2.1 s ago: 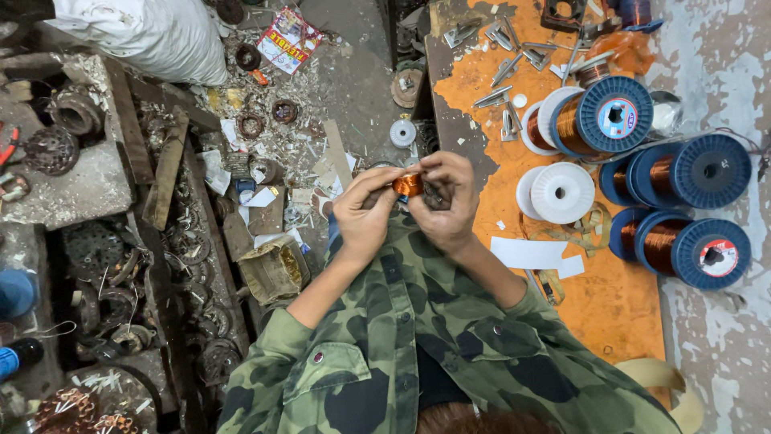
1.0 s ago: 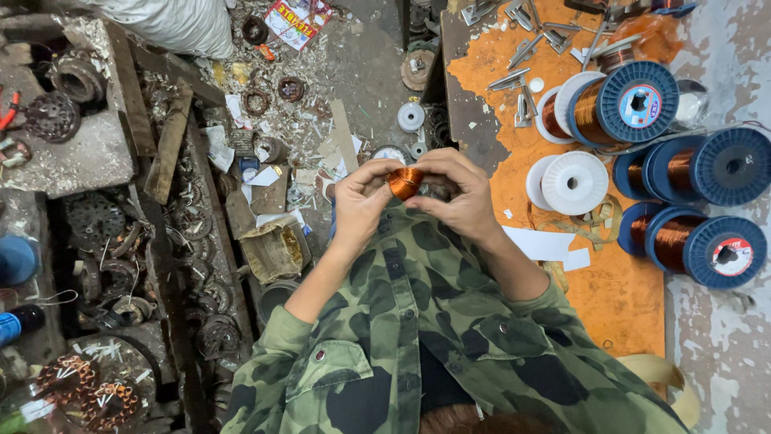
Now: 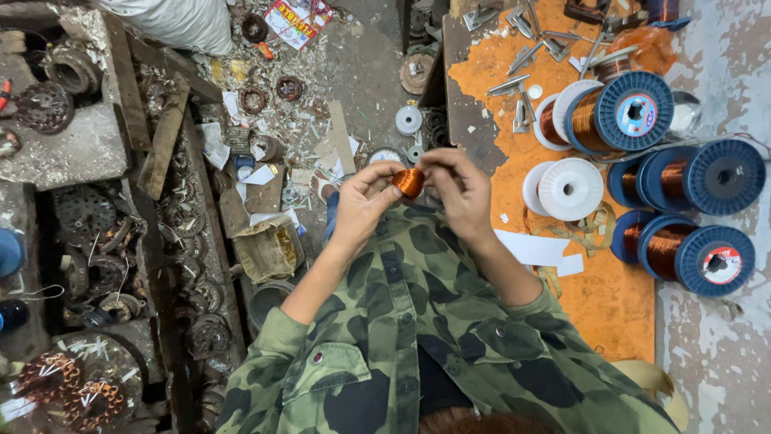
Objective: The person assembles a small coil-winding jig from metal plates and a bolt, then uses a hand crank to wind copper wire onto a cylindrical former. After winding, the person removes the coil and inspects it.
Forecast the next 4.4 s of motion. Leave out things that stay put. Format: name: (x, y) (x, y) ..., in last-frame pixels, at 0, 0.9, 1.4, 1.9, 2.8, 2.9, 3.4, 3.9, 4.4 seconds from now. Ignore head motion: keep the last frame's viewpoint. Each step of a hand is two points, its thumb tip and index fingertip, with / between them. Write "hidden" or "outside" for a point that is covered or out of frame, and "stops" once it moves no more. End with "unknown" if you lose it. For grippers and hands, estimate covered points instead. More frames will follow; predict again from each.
left hand: (401, 190)/(401, 171) (396, 186)/(396, 173) (396, 191)/(394, 180) (392, 200)/(389, 179) (398, 184)/(396, 167) (397, 182)/(395, 164) (390, 180)/(389, 164) (394, 186)/(394, 171) (389, 193)/(387, 179)
right hand: (429, 178)/(427, 163) (414, 189)/(423, 182) (416, 191)/(424, 181) (412, 197)/(423, 180) (419, 181)/(425, 170) (419, 180)/(425, 169) (411, 180)/(418, 171) (419, 184)/(424, 170) (414, 188)/(418, 176)

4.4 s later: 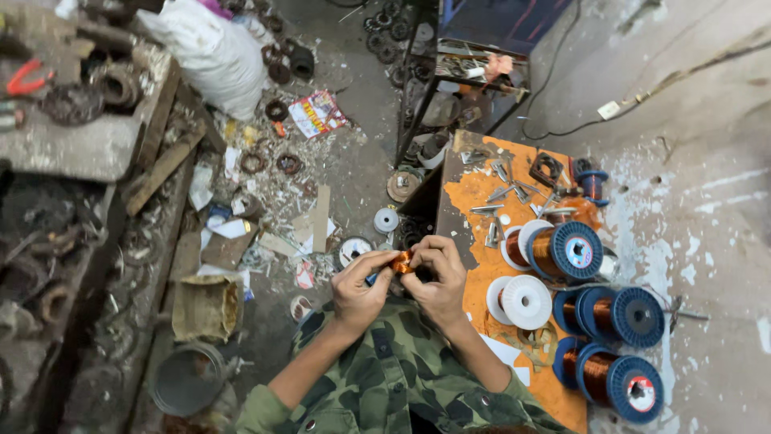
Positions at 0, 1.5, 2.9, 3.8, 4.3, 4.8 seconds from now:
small copper wire coil: (402, 262) (358, 292) (370, 264) (377, 269) (369, 286) (367, 284)
left hand: (389, 266)/(392, 252) (346, 302)/(343, 289) (357, 268)/(358, 255) (365, 276)/(363, 263) (356, 294)/(355, 281) (356, 293)/(354, 280)
right hand: (410, 268)/(418, 258) (367, 297)/(370, 282) (378, 271)/(384, 253) (386, 273)/(390, 260) (378, 289)/(380, 274) (374, 290)/(380, 275)

